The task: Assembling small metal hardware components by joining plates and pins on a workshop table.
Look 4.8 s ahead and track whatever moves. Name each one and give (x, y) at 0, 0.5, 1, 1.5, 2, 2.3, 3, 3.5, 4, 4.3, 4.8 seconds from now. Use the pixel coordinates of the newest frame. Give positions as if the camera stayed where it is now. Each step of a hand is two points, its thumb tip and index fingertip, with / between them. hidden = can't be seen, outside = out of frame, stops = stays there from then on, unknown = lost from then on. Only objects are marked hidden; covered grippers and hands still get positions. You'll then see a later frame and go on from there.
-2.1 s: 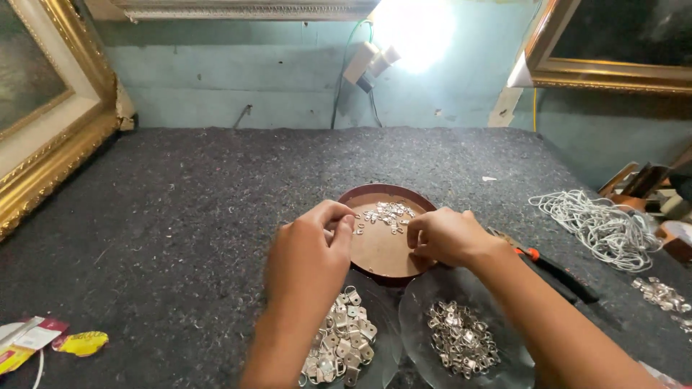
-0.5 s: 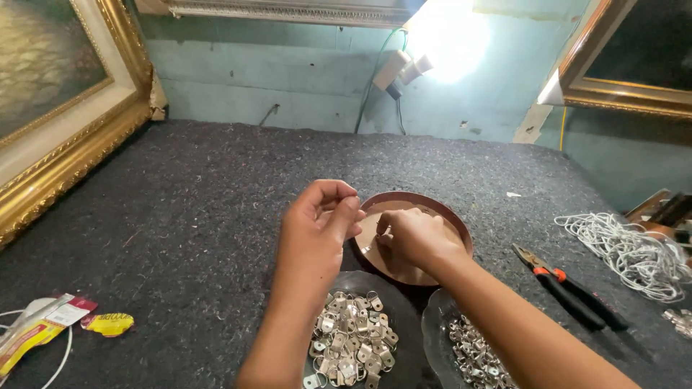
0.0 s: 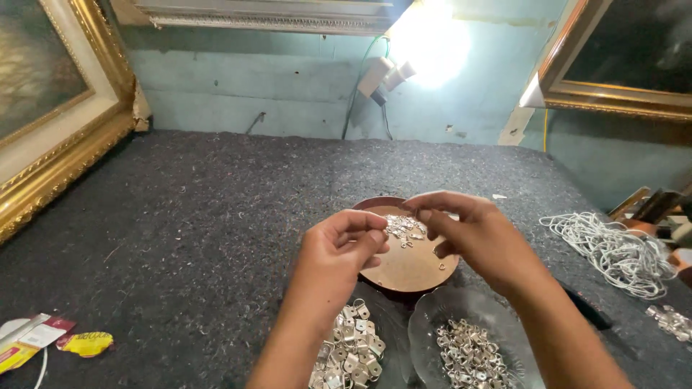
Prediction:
small folded silver hanger plate: hidden (410, 242) (412, 242) (410, 247) (418, 244) (417, 250) (420, 239) (415, 229) (414, 230) (414, 233) (424, 237)
left hand: (381, 233)/(387, 229) (404, 242)/(395, 235) (408, 243)/(393, 236) (409, 250)/(405, 235) (419, 246)/(426, 235) (415, 255)/(416, 247) (416, 244)/(420, 242) (408, 227)/(413, 230) (406, 234)/(414, 228) (415, 239)/(415, 231) (420, 238)/(422, 239)
right hand: (422, 214)/(404, 210) (425, 243)/(415, 232) (427, 240)/(422, 226) (421, 244)/(421, 235) (428, 235)/(434, 229) (420, 237)/(424, 226) (428, 229)/(440, 218) (423, 238)/(435, 214) (419, 239)/(419, 231) (420, 244)/(417, 239) (426, 245)/(429, 245)

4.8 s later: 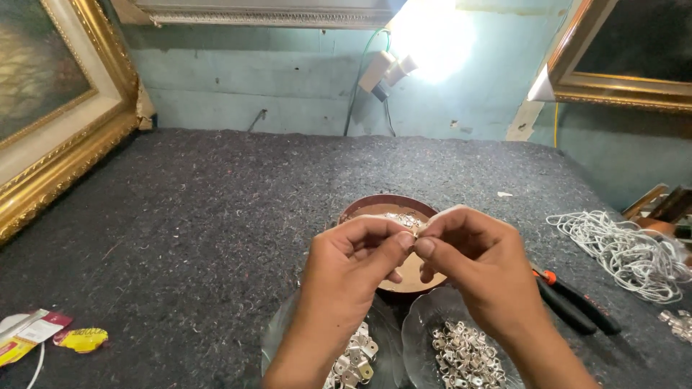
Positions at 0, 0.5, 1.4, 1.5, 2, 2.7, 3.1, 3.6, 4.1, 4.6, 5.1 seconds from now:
small folded silver hanger plate: (416, 237) (414, 231) (417, 232) (419, 231) (418, 231) (413, 234) (410, 236) (415, 235) (427, 241) (432, 244) (410, 243)
small silver wire D-ring: (416, 234) (417, 228) (418, 229) (420, 229) (419, 228) (415, 233) (413, 236) (417, 237) (428, 239) (430, 239) (411, 240)
left hand: (411, 238)/(415, 238) (405, 230)/(411, 234) (409, 232)/(419, 231) (409, 235)/(423, 231) (410, 233)/(421, 228) (414, 233)/(425, 228) (402, 228)/(408, 237) (406, 233)/(409, 237) (419, 241)/(425, 241) (423, 243)/(426, 243) (399, 229)/(404, 239)
right hand: (419, 245)/(422, 245) (423, 234)/(426, 228) (421, 238)/(426, 246) (423, 237)/(431, 248) (426, 235)/(462, 232) (428, 236)/(467, 235) (416, 242)/(437, 227) (408, 243)/(425, 263) (431, 254)/(443, 265) (440, 252)/(443, 269) (413, 250)/(406, 262)

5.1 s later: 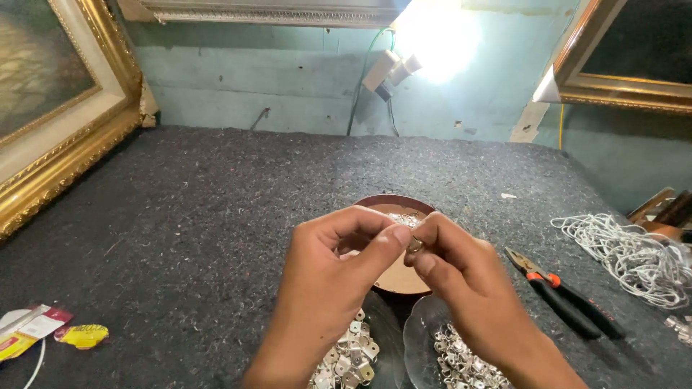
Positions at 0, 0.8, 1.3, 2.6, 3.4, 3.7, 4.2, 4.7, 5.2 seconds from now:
small folded silver hanger plate: (415, 245) (431, 233) hidden hidden hidden hidden hidden hidden hidden
small silver wire D-ring: (416, 242) (431, 229) hidden hidden hidden hidden hidden hidden hidden
small folded silver hanger plate: hidden hidden hidden hidden (343, 215) (322, 211) (347, 212) (426, 245) (441, 260)
small silver wire D-ring: hidden hidden hidden hidden hidden hidden (361, 207) (446, 225) (445, 255)
left hand: (404, 230)/(409, 241) (416, 233)/(423, 238) (397, 290)/(396, 298) (330, 222)/(330, 213) (327, 219)/(338, 213) (324, 214)/(330, 206) (333, 222)/(335, 213) (418, 248)/(422, 243) (436, 257)/(433, 251)
right hand: (418, 252)/(410, 264) (442, 236)/(444, 265) (519, 310)/(496, 299) (398, 236)/(405, 232) (362, 219)/(349, 209) (362, 228)/(361, 223) (362, 213)/(365, 201) (451, 227)/(455, 220) (449, 251)/(450, 245)

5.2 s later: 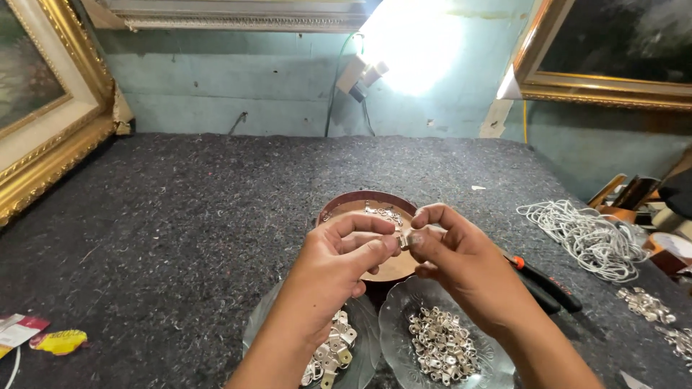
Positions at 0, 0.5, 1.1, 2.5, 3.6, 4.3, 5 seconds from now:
small folded silver hanger plate: (401, 242) (390, 247) (391, 247) (396, 242) (401, 245) (400, 264) hidden
small silver wire D-ring: (408, 239) (386, 241) (387, 242) (400, 239) (406, 243) (402, 267) hidden
left hand: (396, 239)/(395, 234) (375, 245)/(382, 233) (387, 244)/(381, 245) (410, 256)/(396, 246) (393, 246)/(396, 252) (399, 261)/(391, 265) (401, 252)/(400, 258)
right hand: (410, 235)/(412, 230) (396, 249)/(390, 258) (396, 250)/(394, 260) (409, 241)/(404, 250) (413, 242)/(413, 248) (409, 271)/(409, 267) (403, 276)/(410, 263)

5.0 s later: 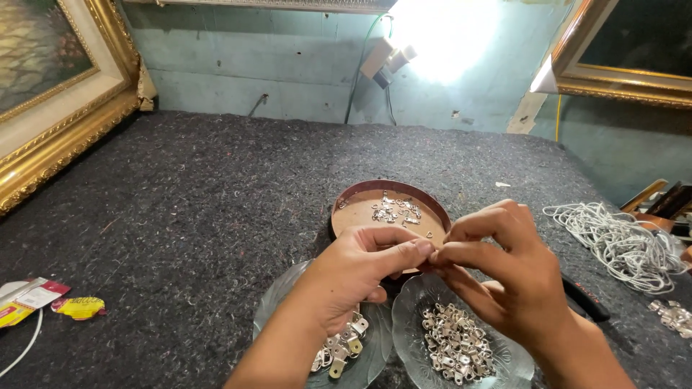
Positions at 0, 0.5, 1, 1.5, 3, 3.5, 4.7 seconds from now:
small folded silver hanger plate: hidden hidden (436, 239) (442, 228) (434, 236) (447, 229) (433, 238)
small silver wire D-ring: hidden hidden (440, 237) (445, 225) (437, 236) (449, 227) (436, 238)
left hand: (427, 242)/(425, 249) (433, 238)/(432, 249) (430, 234)/(429, 237) (427, 233)/(433, 232) (426, 234)/(432, 237) (421, 244)/(446, 229) (422, 230)/(425, 243)
right hand: (428, 268)/(437, 255) (438, 254)/(444, 256) (444, 249)/(452, 238) (452, 231)/(442, 230) (439, 240)/(443, 248) (455, 229)/(460, 242) (434, 243)/(429, 243)

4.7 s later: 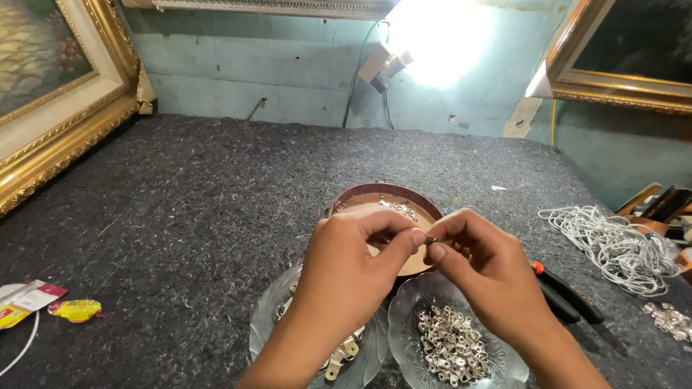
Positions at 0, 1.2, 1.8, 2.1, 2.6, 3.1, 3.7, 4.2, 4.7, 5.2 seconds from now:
small folded silver hanger plate: (429, 240) (426, 239) (431, 236) (448, 244) hidden hidden hidden hidden hidden hidden
small silver wire D-ring: (431, 240) (427, 242) (432, 235) (447, 242) hidden hidden hidden hidden hidden hidden
small folded silver hanger plate: hidden hidden hidden hidden hidden hidden (397, 198) (342, 205) (315, 189) (307, 186)
left hand: (418, 232)/(421, 245) (417, 224)/(419, 244) (419, 228)/(428, 251) (398, 214)/(404, 228) (395, 224)/(399, 236) (357, 216)/(355, 217) (333, 203)/(335, 204) (336, 215)/(339, 210) (311, 209)/(324, 188) (313, 193)/(313, 180)
right hand: (430, 246)/(426, 245) (432, 251)/(429, 246) (435, 242)/(439, 256) (456, 258)/(455, 268) (490, 248)/(478, 252) (414, 206)/(403, 211) (402, 203)/(396, 201) (345, 205)/(344, 212) (354, 225)/(362, 218) (356, 236)/(360, 221)

